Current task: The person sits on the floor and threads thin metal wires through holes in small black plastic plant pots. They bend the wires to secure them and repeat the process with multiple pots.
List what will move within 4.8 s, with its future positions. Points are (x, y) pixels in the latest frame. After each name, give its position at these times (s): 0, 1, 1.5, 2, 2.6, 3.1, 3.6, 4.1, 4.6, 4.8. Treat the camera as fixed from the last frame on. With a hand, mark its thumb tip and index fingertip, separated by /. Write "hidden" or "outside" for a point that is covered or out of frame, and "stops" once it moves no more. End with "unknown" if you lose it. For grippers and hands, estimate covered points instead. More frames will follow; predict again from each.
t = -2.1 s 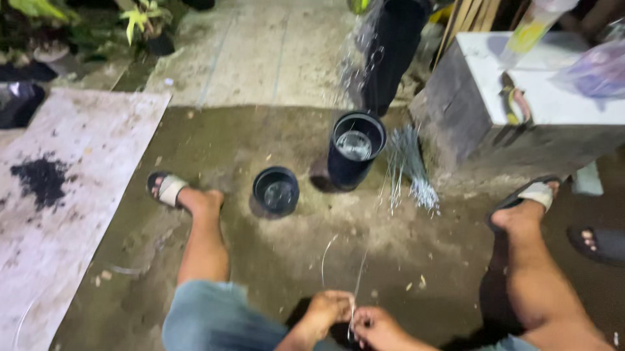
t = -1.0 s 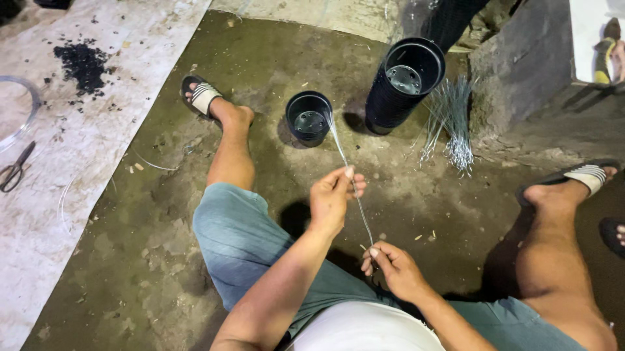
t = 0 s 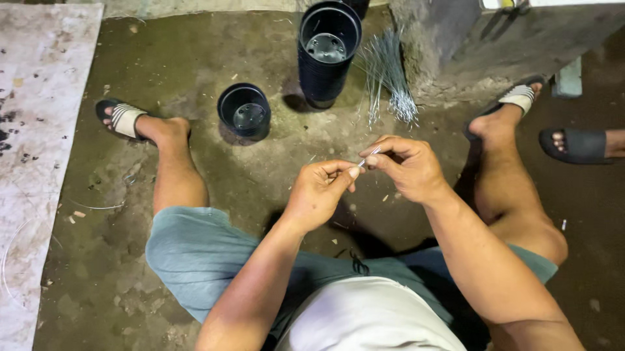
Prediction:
three-strand metal wire hanger: (337, 177) (313, 196) (345, 174) (334, 181) (267, 182) (326, 167) (326, 176) (332, 180) (330, 173) (333, 175)
left hand: (356, 172)/(362, 172) (361, 181)/(360, 175) (352, 171)/(356, 161) (332, 180)/(335, 177) (311, 167)/(312, 161) (312, 184)/(303, 168) (316, 163)/(314, 152) (321, 165)/(324, 155) (323, 172)/(324, 158) (325, 180)/(324, 162)
right hand: (372, 160)/(366, 153) (372, 179)/(371, 173) (360, 163)/(365, 158) (379, 138)/(378, 134) (388, 176)/(395, 150) (358, 188)/(348, 184) (362, 204)/(351, 204) (337, 194)/(337, 199) (339, 186)/(339, 192) (342, 178)/(342, 187)

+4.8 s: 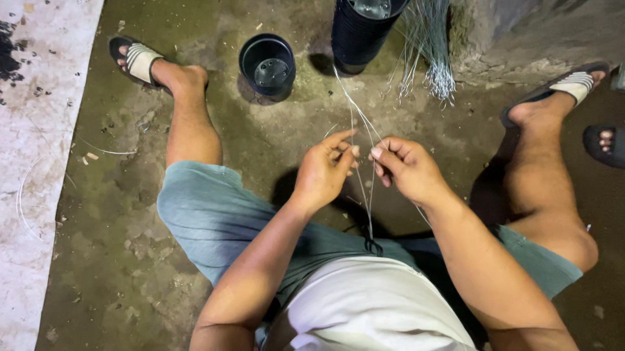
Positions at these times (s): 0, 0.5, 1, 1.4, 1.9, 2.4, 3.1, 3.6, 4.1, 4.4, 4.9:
three-strand metal wire hanger: (365, 146) (363, 145) (369, 163) (384, 148) (392, 143) (398, 127) (382, 125) (358, 127) (351, 122) (348, 107) (374, 93)
left hand: (356, 151)/(357, 131) (362, 154)/(363, 146) (362, 165)/(360, 153) (375, 177)/(376, 176) (382, 193)/(377, 180) (382, 194)/(379, 188) (372, 171)/(370, 171) (366, 171)/(364, 171) (359, 173)/(361, 173) (357, 162)/(360, 159) (362, 159)/(362, 155)
right hand: (374, 151)/(373, 161) (369, 153)/(366, 154) (370, 151)/(366, 151) (381, 144)/(378, 145) (394, 139)/(395, 135) (397, 134)/(400, 127) (379, 167)/(375, 157) (374, 176)/(371, 171) (377, 164)/(371, 155) (375, 154)/(367, 145) (373, 148)/(370, 140)

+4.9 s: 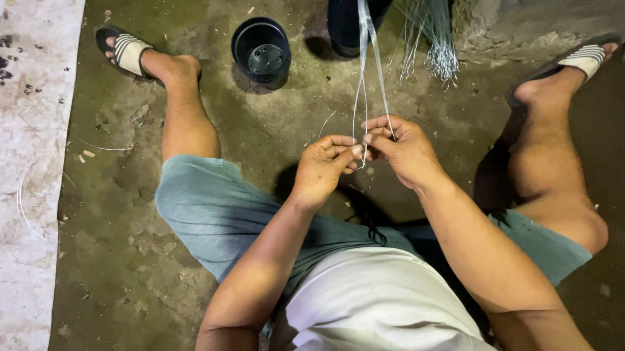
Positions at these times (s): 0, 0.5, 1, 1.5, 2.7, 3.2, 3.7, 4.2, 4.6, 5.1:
three-strand metal wire hanger: (367, 78) (372, 80) (359, 92) (358, 84) (339, 114) (349, 124) (350, 127) (373, 118) (364, 119) (367, 125)
left hand: (358, 149)/(357, 144) (363, 153)/(367, 155) (361, 154)/(365, 151) (352, 157)/(355, 150) (340, 127)/(346, 121) (349, 144)/(357, 137) (360, 156)/(363, 152) (361, 158)/(368, 161) (362, 159)/(367, 157) (350, 155)/(351, 140)
right hand: (368, 137)/(365, 128) (363, 139)/(360, 134) (370, 154)/(366, 147) (385, 156)/(381, 144) (372, 166)/(368, 161) (368, 158)/(365, 155) (376, 153)/(374, 151) (378, 156)/(376, 151) (377, 156)/(377, 150) (383, 154)/(379, 150)

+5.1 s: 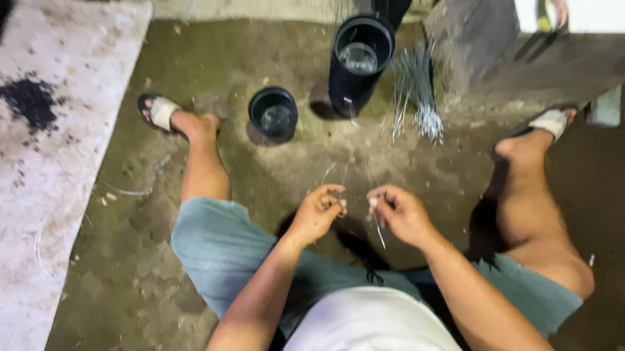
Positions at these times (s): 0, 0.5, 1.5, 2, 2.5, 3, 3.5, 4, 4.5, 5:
three-strand metal wire hanger: (357, 175) (334, 180) (339, 193) (329, 173) (343, 181) (354, 174) (362, 170) (354, 169) (358, 92) (294, 97)
small black plastic pot: (272, 113) (272, 113) (272, 113) (272, 113) (272, 113) (272, 113) (274, 108) (271, 107) (311, 148) (332, 186)
left hand: (343, 202)/(344, 189) (323, 159)/(327, 152) (333, 177)/(336, 169) (317, 163)/(318, 158) (312, 161)/(315, 163) (301, 125)/(297, 121) (288, 127)/(288, 125) (286, 121)/(284, 124) (304, 146)/(304, 146) (322, 181)/(329, 177)
right hand: (372, 201)/(368, 198) (366, 215)/(363, 211) (370, 185)/(369, 184) (380, 204)/(379, 196) (408, 214)/(411, 211) (402, 208)/(401, 205) (385, 203)/(383, 201) (381, 207)/(380, 205) (373, 182)/(374, 181) (341, 178)/(344, 177)

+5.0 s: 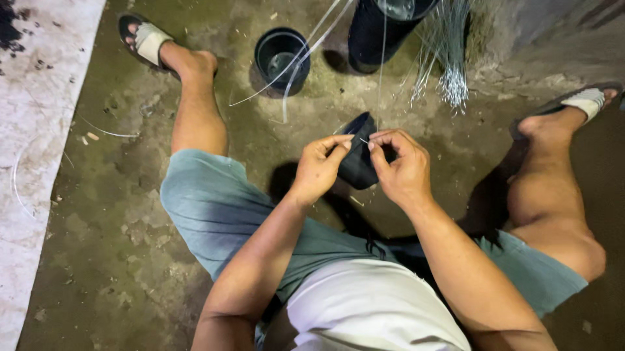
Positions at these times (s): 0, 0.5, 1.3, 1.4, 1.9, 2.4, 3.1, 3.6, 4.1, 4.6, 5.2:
three-strand metal wire hanger: (332, 39) (307, 54) (301, 110) (304, 107) (307, 93) (294, 134) (320, 101) (303, 130) (345, 114) (307, 121) (305, 119)
small black plastic pot: (357, 151) (345, 148) (340, 167) (343, 169) (357, 186) (332, 186) (357, 211) (369, 219) (371, 200) (364, 192) (361, 189)
left hand: (347, 144)/(354, 140) (353, 154)/(354, 145) (360, 170)/(359, 165) (364, 171)/(362, 165) (367, 163)/(364, 160) (368, 177)/(371, 169) (364, 167)/(364, 163) (359, 170)/(363, 182) (364, 192)/(367, 189) (361, 188)/(368, 183) (363, 190)/(370, 185)
right hand: (373, 145)/(376, 143) (371, 155)/(375, 152) (366, 175)/(371, 170) (366, 175)/(371, 171) (376, 168)/(379, 164) (379, 177)/(381, 174) (382, 168)/(383, 166) (383, 169)/(388, 169) (388, 171)/(392, 173) (376, 182)/(380, 183) (374, 182)/(380, 184)

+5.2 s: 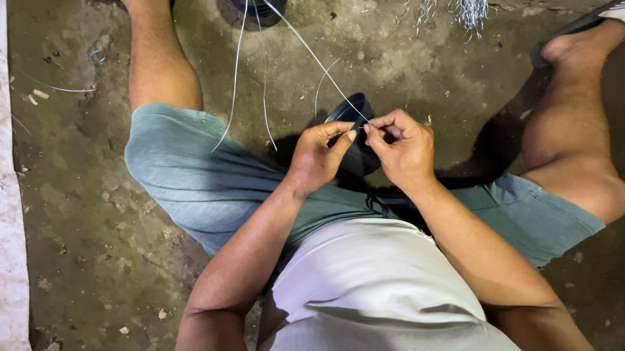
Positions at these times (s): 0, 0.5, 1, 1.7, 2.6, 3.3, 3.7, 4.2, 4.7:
three-strand metal wire hanger: (278, 54) (275, 61) (278, 79) (331, 72) (331, 89) (351, 77) (364, 69) (376, 54) (373, 58)
small black plastic pot: (353, 137) (330, 133) (343, 148) (358, 173) (348, 163) (346, 152) (349, 144) stops
left hand: (354, 136)/(362, 129) (350, 133)/(350, 125) (358, 134)/(355, 131) (365, 142)/(365, 142) (367, 155)/(367, 149) (355, 158)/(357, 155) (354, 154)/(356, 152) (360, 145)/(355, 133) (361, 153)/(365, 140)
right hand: (367, 126)/(373, 129) (360, 132)/(369, 129) (365, 134)/(368, 129) (373, 145)/(373, 131) (375, 151)/(376, 143) (363, 159)/(364, 157) (365, 156)/(367, 152) (371, 150)/(366, 135) (368, 148)/(367, 147)

